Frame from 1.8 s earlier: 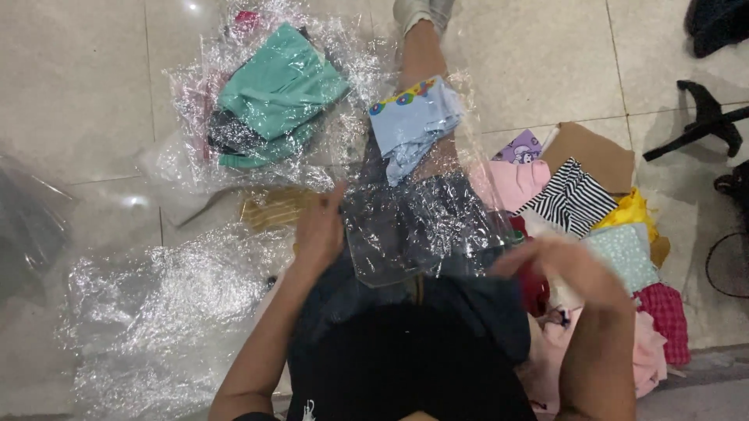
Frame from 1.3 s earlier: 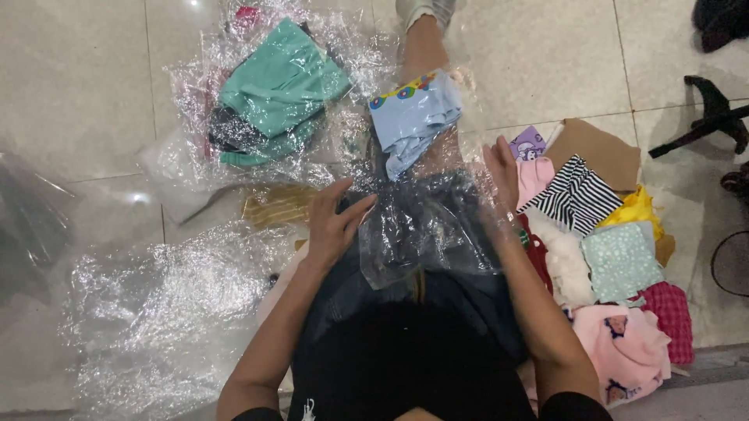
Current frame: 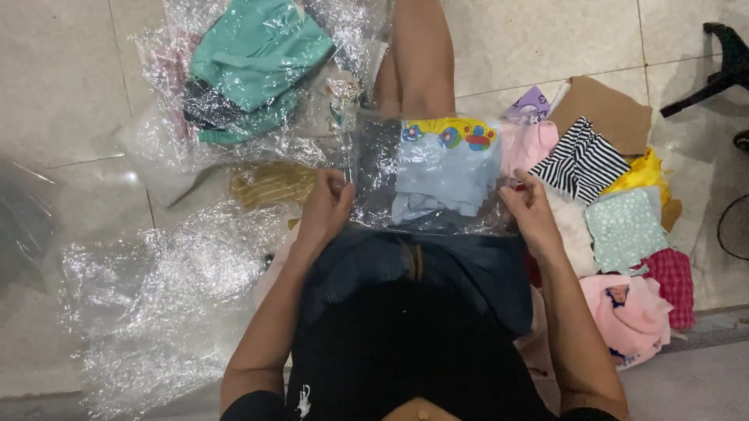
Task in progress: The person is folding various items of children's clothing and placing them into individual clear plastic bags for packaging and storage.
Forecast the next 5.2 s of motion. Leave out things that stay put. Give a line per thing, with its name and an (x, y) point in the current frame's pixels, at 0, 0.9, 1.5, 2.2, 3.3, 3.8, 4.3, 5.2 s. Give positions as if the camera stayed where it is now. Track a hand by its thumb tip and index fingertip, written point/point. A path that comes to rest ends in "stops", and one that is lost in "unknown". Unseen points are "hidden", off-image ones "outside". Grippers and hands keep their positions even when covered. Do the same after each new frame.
blue shark shirt in clear plastic bag: (440, 172) (433, 177) (416, 186) (424, 172) (341, 70) stops
mint green dotted garment: (626, 230) (626, 230) (626, 230) (626, 230) (655, 212) (629, 222) (504, 176) (410, 175)
left hand: (353, 187)/(340, 178) (330, 185)/(348, 177) (418, 215)/(405, 164) (351, 170)/(343, 174) (405, 185)/(409, 160) (416, 190)/(422, 175) (438, 175)/(452, 160) (331, 174)/(317, 153)
right hand: (502, 189)/(518, 174) (517, 179)/(497, 189) (423, 191)/(427, 155) (482, 182)/(494, 181) (628, 199)/(674, 187) (646, 219)/(662, 227) (479, 205)/(491, 161) (480, 158)/(484, 136)

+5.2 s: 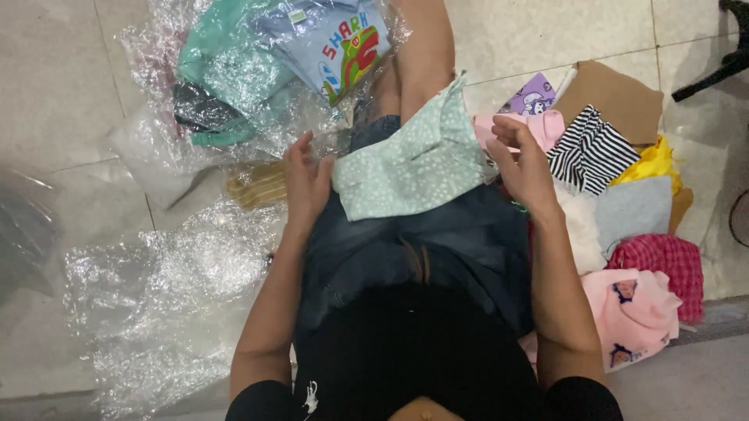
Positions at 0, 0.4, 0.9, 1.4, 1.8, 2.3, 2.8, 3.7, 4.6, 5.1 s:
mint green dotted garment: (415, 164) (413, 162) (414, 161) (418, 182) (424, 190) (426, 192) (417, 178) (414, 174) (430, 175) (423, 177)
left hand: (332, 159)/(318, 137) (373, 192)/(356, 173) (373, 197)/(359, 184) (360, 204)/(352, 199) (360, 189)/(350, 170) (363, 196)/(356, 190) (366, 156)/(353, 143) (365, 208)/(370, 189) (420, 168)/(419, 145) (490, 125)/(492, 118)
right hand: (492, 144)/(497, 121) (472, 178)/(481, 153) (485, 179)/(497, 174) (483, 212)/(482, 200) (480, 217)/(490, 196) (463, 151)/(482, 119) (481, 169)/(492, 146) (469, 207)/(480, 192) (506, 156)/(493, 160) (482, 174)/(486, 162)

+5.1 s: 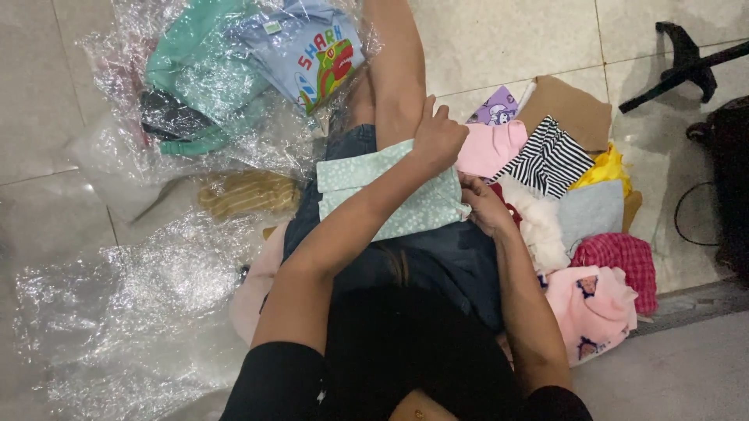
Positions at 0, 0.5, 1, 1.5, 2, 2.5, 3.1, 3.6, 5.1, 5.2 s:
mint green dotted garment: (396, 193) (385, 192) (383, 192) (408, 190) (416, 179) (423, 178) (400, 198) (387, 199) (422, 188) (422, 188)
clear plastic bag: hidden hidden hidden hidden hidden hidden hidden (131, 327) (358, 104) (347, 93)
left hand: (455, 142)/(457, 136) (442, 189)/(455, 181) (345, 193)/(324, 167) (362, 187)/(348, 183) (398, 161)/(393, 167) (403, 170)/(397, 162) (271, 196)/(251, 176) (206, 324)/(199, 326) (406, 159)/(383, 133) (433, 179)/(404, 139)
right hand: (452, 189)/(455, 177) (482, 166)/(479, 155) (433, 171)/(463, 144) (456, 171)/(477, 170) (420, 168)/(435, 149) (446, 178)/(465, 152) (485, 208)/(488, 180) (417, 209)/(411, 187) (458, 150)/(455, 145) (447, 152)/(446, 152)

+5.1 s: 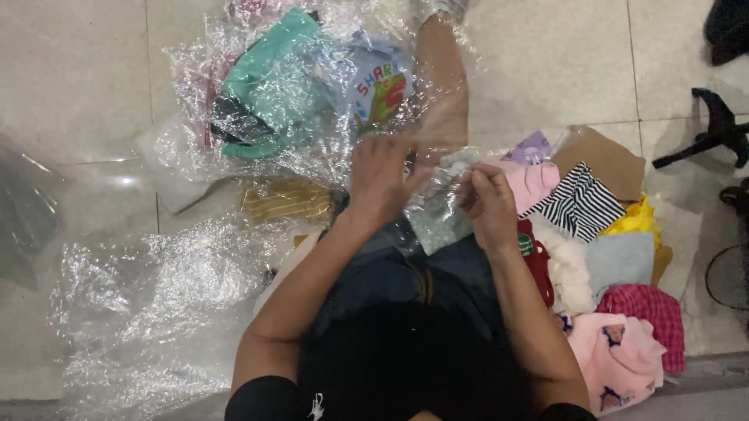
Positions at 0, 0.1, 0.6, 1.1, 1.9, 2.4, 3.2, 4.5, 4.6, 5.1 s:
mint green dotted garment: (445, 205) (445, 205) (445, 205) (434, 198) (434, 214) (514, 219) (433, 133) (433, 185) (430, 193) (430, 195)
clear plastic bag: (392, 123) (383, 112) (415, 138) (442, 133) (437, 152) (409, 154) (426, 175) (432, 192) (432, 197) (425, 199)
left hand: (432, 175)/(414, 150) (456, 196)/(432, 156) (419, 161)/(415, 159) (404, 148)/(402, 149) (398, 159)/(397, 149) (451, 183)/(450, 177) (474, 261)/(476, 253) (351, 207)/(363, 220) (354, 205)/(364, 217) (365, 189)/(345, 182)
right hand: (479, 172)/(476, 167) (469, 173)/(468, 173) (477, 193)/(475, 197) (440, 194)/(467, 158) (446, 216)/(464, 190) (528, 244)/(538, 203) (466, 169)/(458, 141) (519, 230)/(516, 227) (512, 209)/(513, 227) (493, 201)/(492, 193)

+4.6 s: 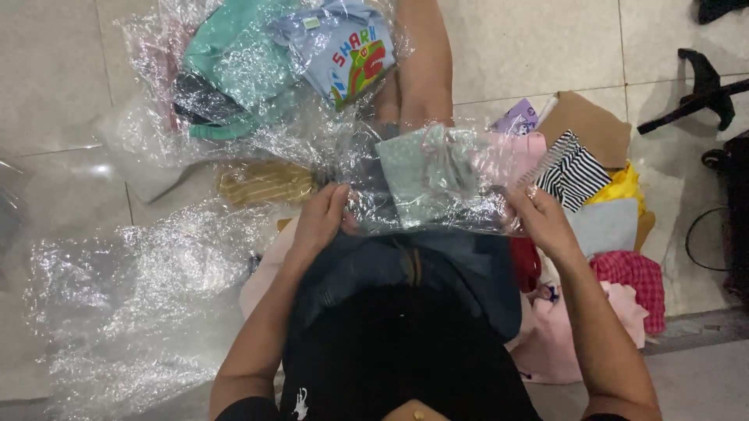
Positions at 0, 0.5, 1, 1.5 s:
left hand: (345, 188)/(356, 200) (356, 170)/(336, 163) (329, 190)/(331, 188) (318, 164)/(319, 161)
right hand: (511, 191)/(511, 210) (492, 182)/(491, 174) (532, 187)/(521, 179) (538, 137)/(531, 130)

